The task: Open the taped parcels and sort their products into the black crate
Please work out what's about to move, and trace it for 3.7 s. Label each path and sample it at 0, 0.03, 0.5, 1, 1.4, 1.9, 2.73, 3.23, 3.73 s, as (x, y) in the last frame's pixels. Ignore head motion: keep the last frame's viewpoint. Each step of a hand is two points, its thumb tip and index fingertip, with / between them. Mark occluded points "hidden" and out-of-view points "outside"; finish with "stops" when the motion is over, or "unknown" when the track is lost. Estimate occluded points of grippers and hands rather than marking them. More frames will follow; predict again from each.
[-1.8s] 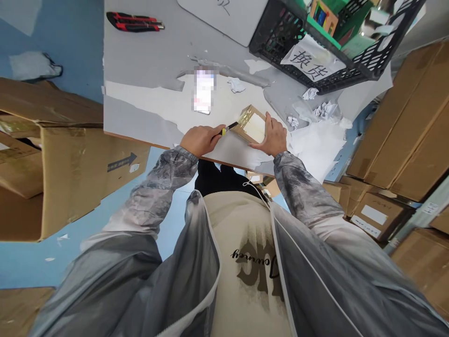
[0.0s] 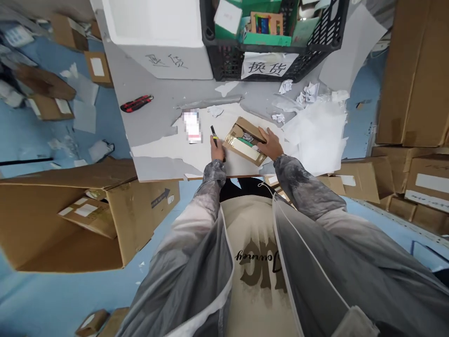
crumpled white packing paper: (248, 137) (248, 137) (248, 137) (248, 137) (248, 137) (248, 137) hidden hidden (235, 130)
left hand: (232, 137)/(220, 130) (230, 138)/(218, 131) (216, 137)/(212, 133) (234, 143)/(221, 133) (231, 150)/(212, 134) (245, 152)/(250, 143) (253, 140)/(238, 127) (244, 138)/(236, 133) (242, 135)/(239, 131)
right hand: (257, 144)/(258, 128) (257, 144)/(258, 128) (261, 147)/(272, 128) (260, 148)/(269, 131) (261, 147)/(271, 132) (260, 147)/(269, 131) (259, 153)/(257, 139) (258, 153)/(255, 138) (253, 153)/(256, 136)

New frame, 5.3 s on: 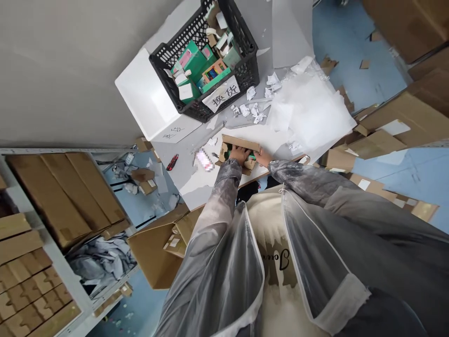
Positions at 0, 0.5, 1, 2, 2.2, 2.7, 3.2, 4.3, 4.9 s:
small brown cardboard parcel: (239, 154) (246, 155) (253, 156) (228, 172) stops
green and pink product box: (248, 159) (227, 166) (186, 181) (114, 223) (99, 236) (103, 255) (106, 251) (101, 246) (79, 239)

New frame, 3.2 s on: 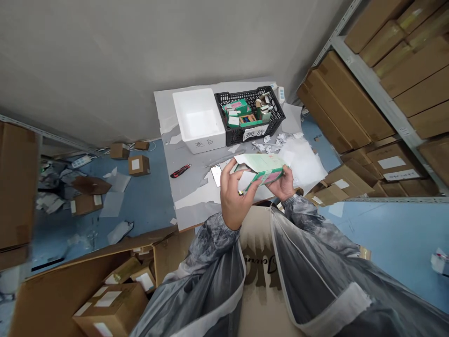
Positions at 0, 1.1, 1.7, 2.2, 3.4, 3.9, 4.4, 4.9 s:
green and pink product box: (259, 170) (270, 162) (309, 145) (363, 121) (320, 133) (322, 137) (313, 142) (310, 142)
pale green thermos bottle: hidden hidden hidden (277, 148) (251, 166) (264, 155) (255, 153) (252, 150)
left hand: (258, 179)/(248, 171) (245, 157)/(255, 155) (263, 156)/(267, 149) (283, 144)/(271, 135) (240, 142)/(250, 132) (237, 139)/(249, 133) (239, 133)/(251, 126) (231, 144)/(232, 127)
right hand: (281, 162)/(270, 156) (274, 172)/(283, 140) (326, 147)/(340, 121) (423, 114)/(405, 100) (344, 130)/(324, 134) (339, 134)/(329, 135) (340, 119)/(332, 121) (324, 126)/(325, 119)

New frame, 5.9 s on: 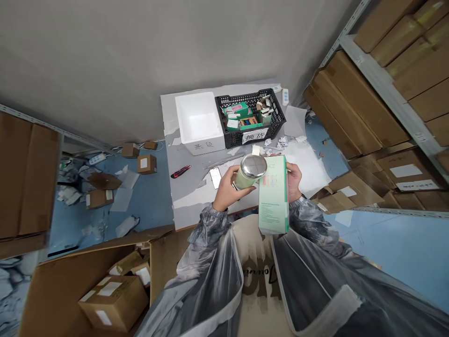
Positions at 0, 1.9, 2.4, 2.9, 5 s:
green and pink product box: (274, 194) (280, 133) (276, 135) (271, 137) hidden
pale green thermos bottle: (249, 172) (267, 154) (265, 153) (258, 158) (266, 153)
left hand: (255, 189)/(243, 170) (276, 156)/(262, 141) unknown
right hand: (286, 161)/(266, 158) (263, 162)/(267, 143) (258, 161)/(261, 143) (253, 164)/(256, 146) unknown

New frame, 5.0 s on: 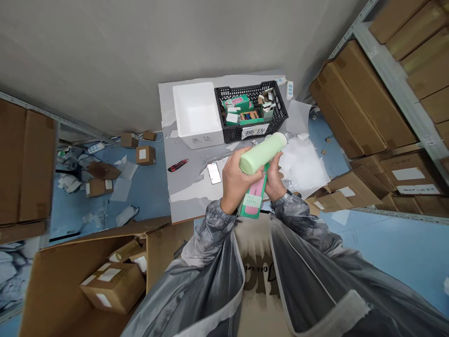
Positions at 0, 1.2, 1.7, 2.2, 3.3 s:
green and pink product box: hidden hidden (282, 155) hidden (255, 175)
pale green thermos bottle: (263, 154) (252, 185) (260, 193) (242, 187) (235, 183)
left hand: (262, 166)/(251, 149) (248, 202)/(255, 189) (250, 208)/(261, 210) (231, 202)/(225, 179) (248, 202)/(233, 170)

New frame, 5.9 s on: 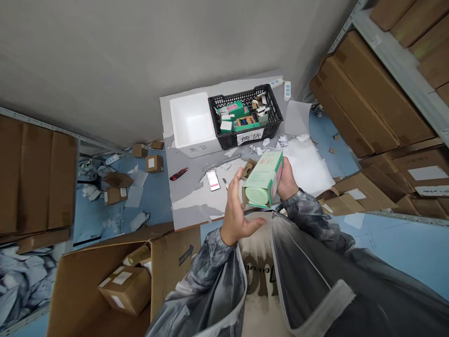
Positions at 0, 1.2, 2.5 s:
green and pink product box: hidden (236, 176) (238, 107)
left hand: (270, 222)/(239, 174) (226, 177)/(236, 174) unknown

